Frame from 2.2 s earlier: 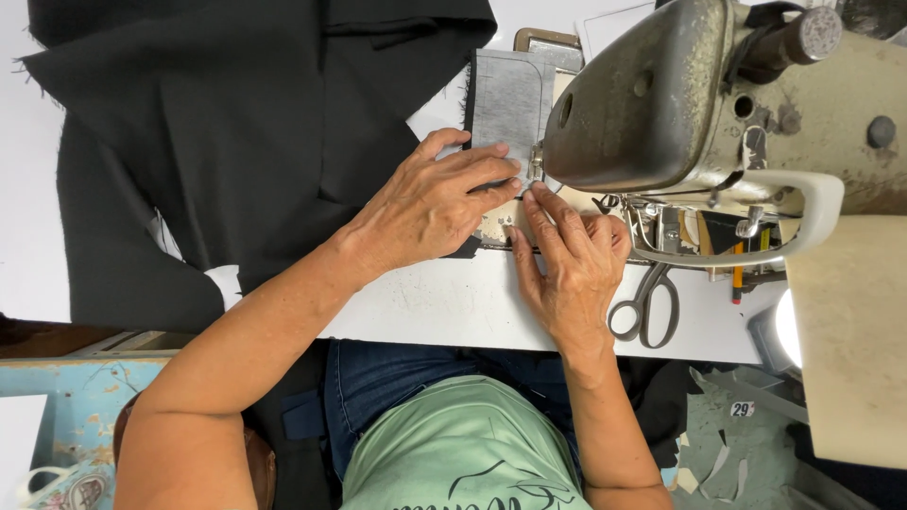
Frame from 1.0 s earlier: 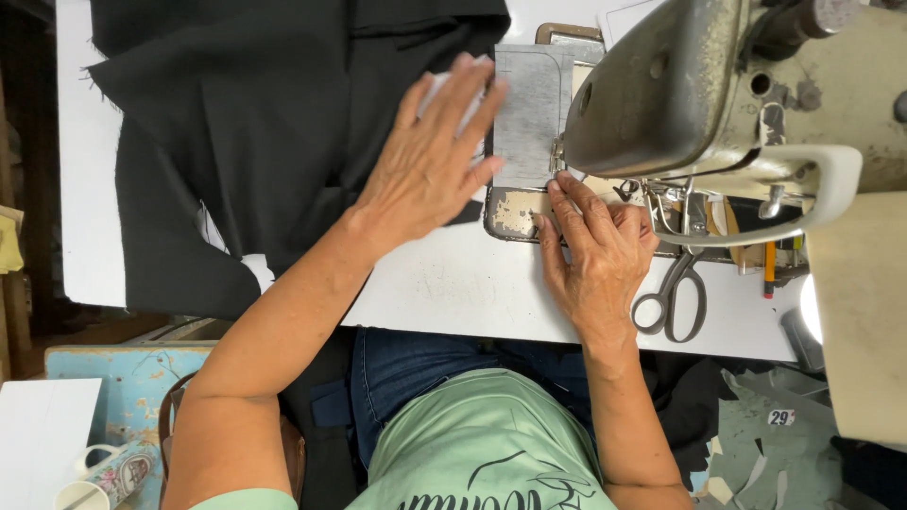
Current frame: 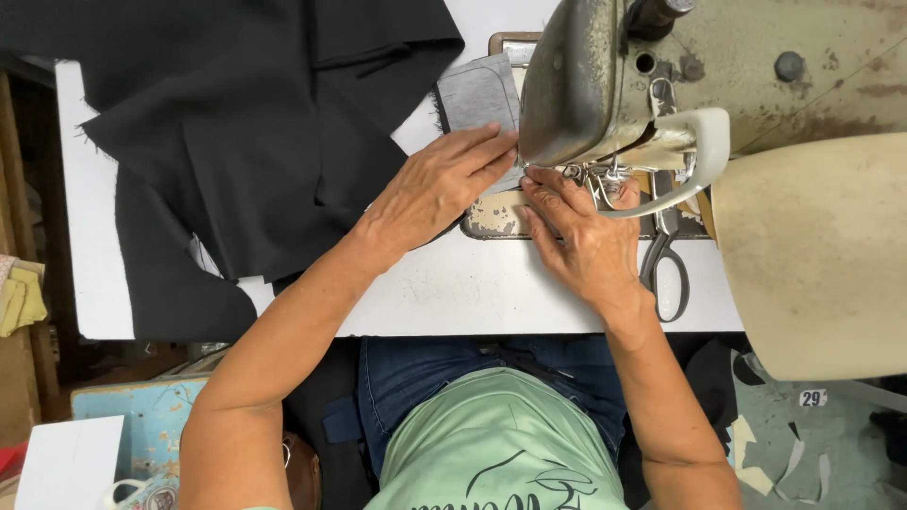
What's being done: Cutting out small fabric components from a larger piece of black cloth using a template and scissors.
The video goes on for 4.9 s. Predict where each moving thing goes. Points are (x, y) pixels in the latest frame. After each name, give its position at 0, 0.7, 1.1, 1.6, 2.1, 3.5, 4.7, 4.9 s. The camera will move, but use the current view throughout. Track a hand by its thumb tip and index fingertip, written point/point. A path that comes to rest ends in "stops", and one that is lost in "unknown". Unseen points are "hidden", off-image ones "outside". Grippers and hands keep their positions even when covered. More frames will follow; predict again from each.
right hand: (524, 207)/(523, 188) (517, 210)/(516, 178) stops

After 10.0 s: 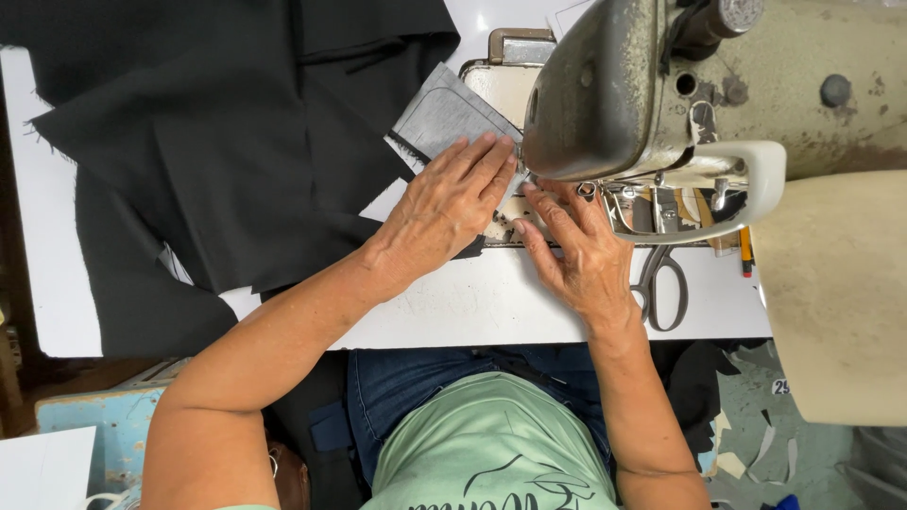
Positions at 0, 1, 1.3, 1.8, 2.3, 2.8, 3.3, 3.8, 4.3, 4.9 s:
small gray-faced fabric piece: (458, 126) (463, 153) (473, 162) (462, 139) stops
left hand: (488, 195)/(512, 163) (369, 87)/(399, 42) (410, 117)/(458, 107) (489, 195)/(512, 179) (491, 198)/(513, 180) (492, 201)/(513, 180) (493, 200)/(512, 176) (493, 199)/(514, 178) (493, 198)/(512, 175) (494, 194)/(516, 170)
right hand: (520, 223)/(526, 195) (511, 226)/(512, 194) (510, 229)/(512, 199) (514, 232)/(514, 196) (503, 245)/(502, 205) stops

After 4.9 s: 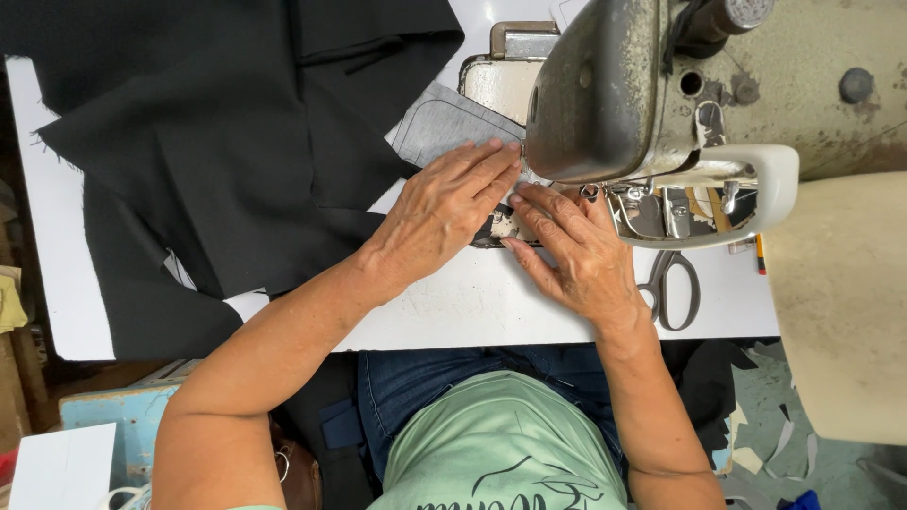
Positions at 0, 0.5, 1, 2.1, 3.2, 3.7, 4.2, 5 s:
small gray-faced fabric piece: (461, 137) (470, 163) (483, 176) (465, 172) stops
left hand: (496, 192)/(518, 167) (493, 189)/(513, 164) (452, 223)/(435, 142) (414, 189)/(427, 181) (402, 183)/(403, 192) (393, 180)/(411, 188) (381, 181)/(418, 188) (389, 182)/(418, 200)
right hand: (506, 239)/(511, 203) (520, 233)/(521, 206) (522, 234)/(518, 214) (523, 228)/(522, 211) (526, 231)/(525, 220) (517, 232)/(519, 222) stops

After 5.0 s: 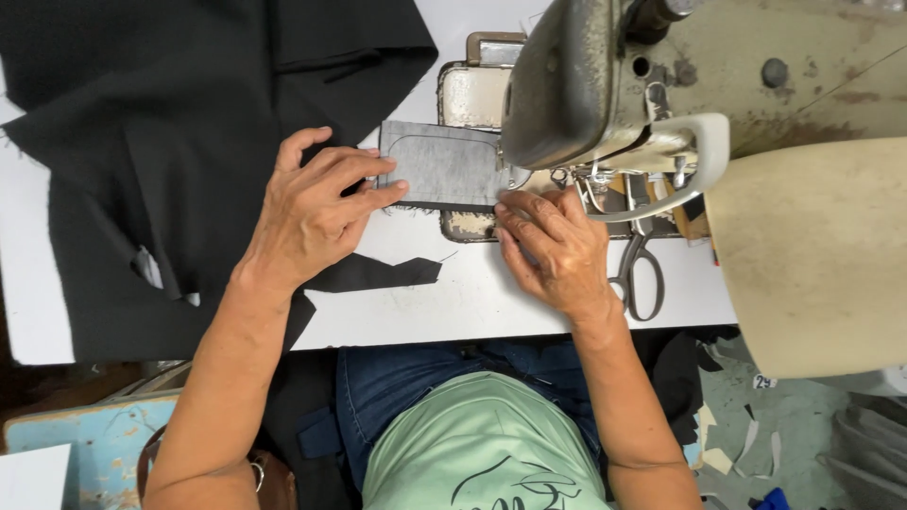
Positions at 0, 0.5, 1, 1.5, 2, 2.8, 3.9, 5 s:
small gray-faced fabric piece: (444, 166) (441, 162) (443, 157) (443, 149) (442, 140) (440, 123) stops
left hand: (371, 177)/(399, 195) (370, 176)/(400, 193) (366, 176)/(403, 182) (369, 171)/(404, 174) (371, 162)/(406, 163) (352, 157)/(400, 144) (350, 156)/(399, 141) (337, 155)/(369, 138)
right hand: (497, 227)/(492, 217) (499, 222)/(502, 219) (501, 211)/(500, 198) (499, 203)/(502, 185) (495, 205)/(504, 173) (723, 293)/(694, 266) (789, 282)/(793, 253) outside

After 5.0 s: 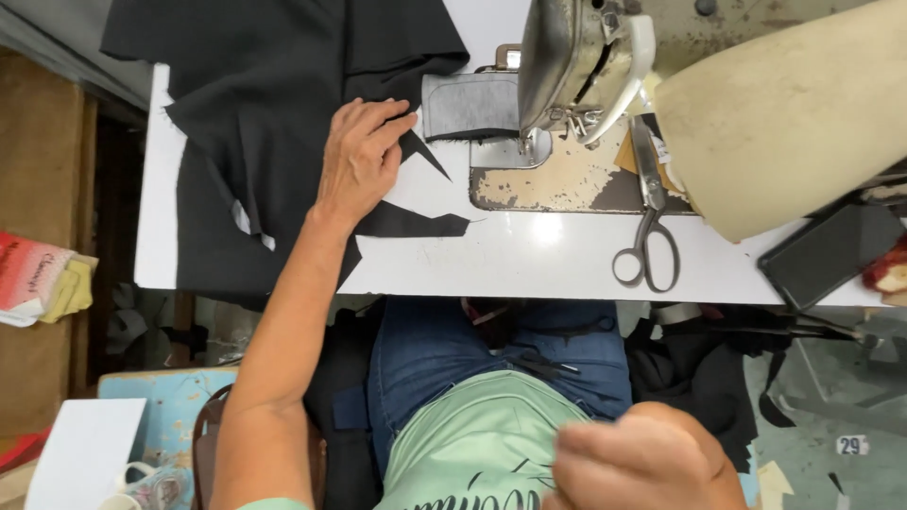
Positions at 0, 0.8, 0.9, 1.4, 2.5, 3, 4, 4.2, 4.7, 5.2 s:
small gray-faced fabric piece: (472, 106) (505, 93) (502, 101) (471, 156) (417, 159) (414, 166) (423, 192) (429, 198) (570, 263) (641, 164)
large black cloth: (283, 127) (283, 127) (283, 127) (283, 127) (283, 127) (283, 127) (283, 127) (283, 127) (283, 127) (290, 208)
metal scissors: (651, 217) (654, 210) (656, 209) (640, 247) (659, 211) (607, 265) (621, 250) (632, 208) (612, 200) (612, 200)
left hand: (387, 137)/(413, 123) (509, 108)/(518, 84) (512, 110)/(511, 82) (522, 114)/(498, 108) (412, 128)/(419, 77) (414, 143)/(427, 87) (448, 160)/(459, 126) (457, 165)/(466, 139) (548, 258)/(572, 235) (335, 235)/(325, 218)
right hand: (466, 422)/(515, 466) (653, 220)/(665, 269) (644, 222)/(653, 258) (640, 225)/(645, 251) (651, 266)/(661, 227) (651, 309)/(630, 272) (608, 294)/(621, 264) (619, 257)/(622, 222) (578, 254)/(604, 275) (661, 210)/(717, 176)

